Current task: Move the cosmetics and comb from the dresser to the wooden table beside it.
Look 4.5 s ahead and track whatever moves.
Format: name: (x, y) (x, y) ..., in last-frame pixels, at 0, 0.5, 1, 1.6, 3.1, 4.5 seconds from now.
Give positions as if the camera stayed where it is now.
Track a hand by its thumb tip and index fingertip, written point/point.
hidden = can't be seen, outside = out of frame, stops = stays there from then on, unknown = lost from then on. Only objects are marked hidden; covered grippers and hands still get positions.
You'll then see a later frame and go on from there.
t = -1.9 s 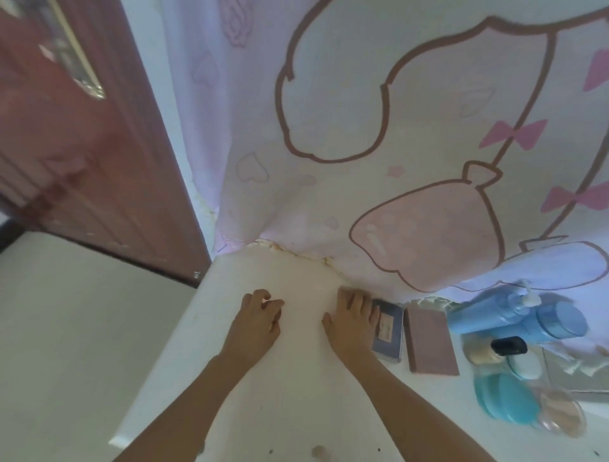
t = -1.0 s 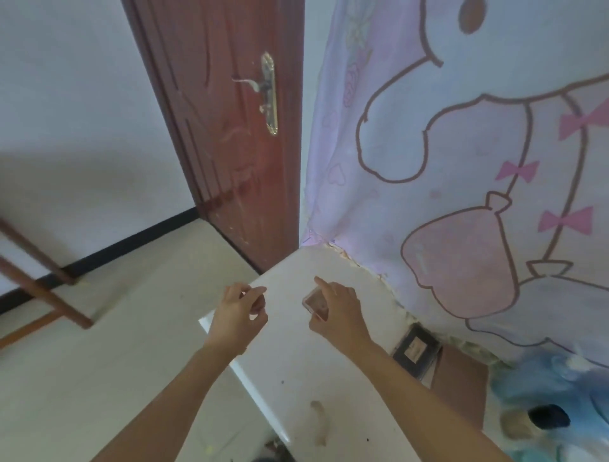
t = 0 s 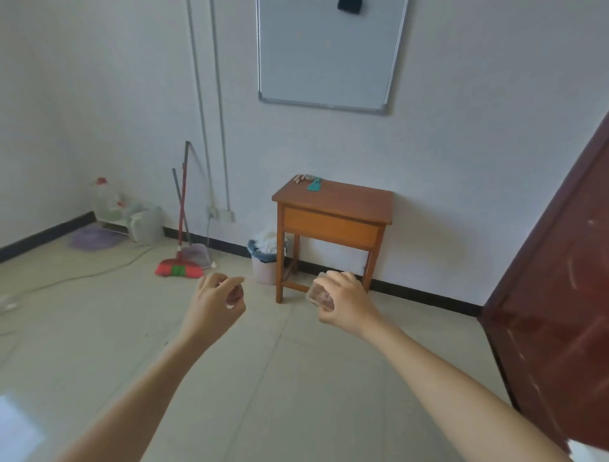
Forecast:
small round pink cosmetic pot: (234, 294) (253, 243) (284, 216) (282, 179) (325, 172) (322, 169)
clear pink square compact: (320, 295) (316, 248) (328, 222) (315, 189) (335, 177) (330, 171)
left hand: (237, 301)/(239, 282) (256, 249)/(258, 235) (286, 224)/(284, 211) (285, 190)/(286, 183) (323, 180)/(325, 178) (331, 179)/(333, 181)
right hand: (317, 305)/(312, 280) (313, 257)/(308, 236) (325, 230)/(321, 215) (315, 195)/(312, 186) (333, 182)/(334, 178) (346, 180)/(349, 177)

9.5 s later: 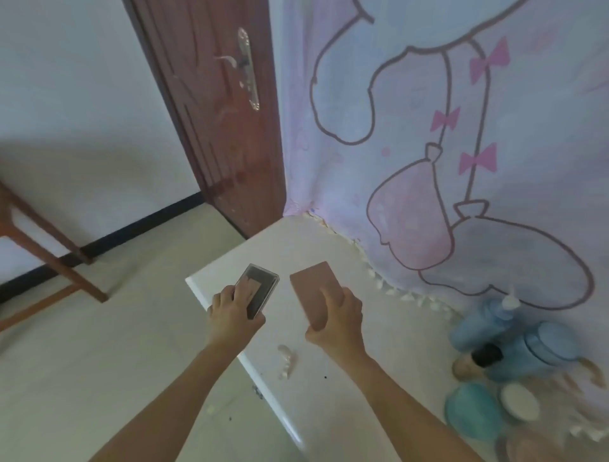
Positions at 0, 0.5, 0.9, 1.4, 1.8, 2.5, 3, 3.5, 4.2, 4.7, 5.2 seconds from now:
dark rectangular case with label: (254, 291) outside outside outside outside outside outside outside outside outside outside
dusty pink rectangular box: (317, 293) outside outside outside outside outside outside outside outside outside outside
left hand: (257, 310)/(242, 275) outside outside outside outside outside outside outside outside outside outside
right hand: (308, 324)/(321, 283) (17, 403)/outside outside outside outside outside outside outside outside outside outside

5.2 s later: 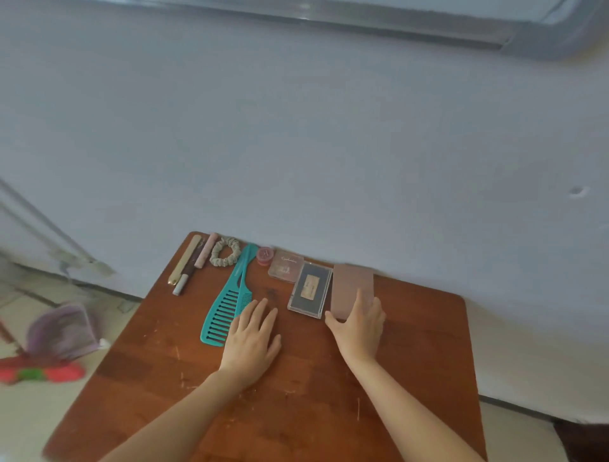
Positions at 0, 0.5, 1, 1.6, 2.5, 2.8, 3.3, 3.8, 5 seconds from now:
left hand: (279, 338)/(272, 329) (281, 328)/(283, 310) outside/(314, 451) unknown
right hand: (327, 308)/(363, 285) (361, 344)/(391, 323) outside unknown

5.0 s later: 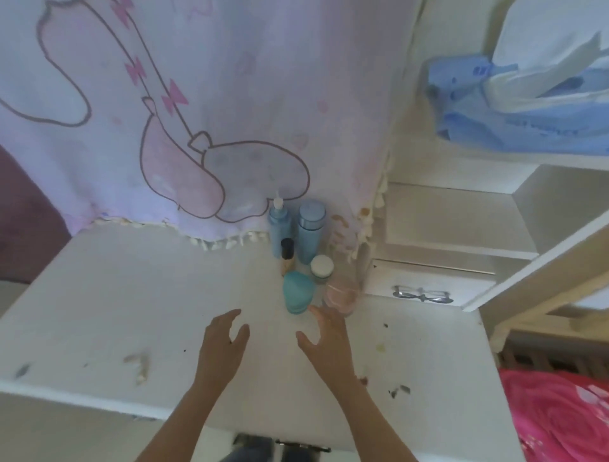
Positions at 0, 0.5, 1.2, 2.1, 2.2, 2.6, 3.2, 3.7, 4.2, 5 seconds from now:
foundation bottle with black cap: (287, 258) (284, 257) (256, 270) (60, 407) (20, 445) outside hidden hidden hidden hidden
teal oval jar: (298, 291) (296, 292) (300, 296) (176, 323) (149, 342) outside hidden hidden hidden hidden
left hand: (243, 324)/(239, 308) (291, 260)/(284, 253) (261, 270)/(262, 267) (73, 385)/(65, 387) (33, 422)/(25, 431) outside unknown
right hand: (299, 333)/(308, 304) (280, 306)/(306, 275) (283, 304)/(299, 272) (171, 350)/(150, 309) (141, 374)/(116, 331) outside unknown

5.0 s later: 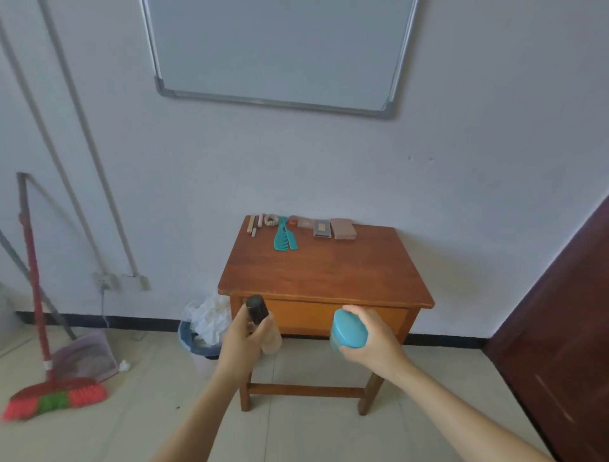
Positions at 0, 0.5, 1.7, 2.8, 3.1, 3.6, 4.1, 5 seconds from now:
foundation bottle with black cap: (264, 324) (327, 267) (363, 215) (356, 216) (356, 216) (356, 216) hidden hidden
teal oval jar: (348, 330) (383, 279) (384, 227) (370, 223) (370, 223) (370, 223) hidden hidden
left hand: (270, 315)/(267, 324) (331, 261)/(333, 258) (367, 216)/(367, 212) (345, 216)/(338, 208) (342, 213)/(339, 204) (377, 213)/(382, 212) (488, 434)/(517, 445) unknown
right hand: (338, 346)/(339, 305) (376, 285)/(377, 260) (380, 230)/(381, 217) (376, 225)/(379, 214) (379, 222)/(385, 211) (397, 245)/(417, 237) outside unknown

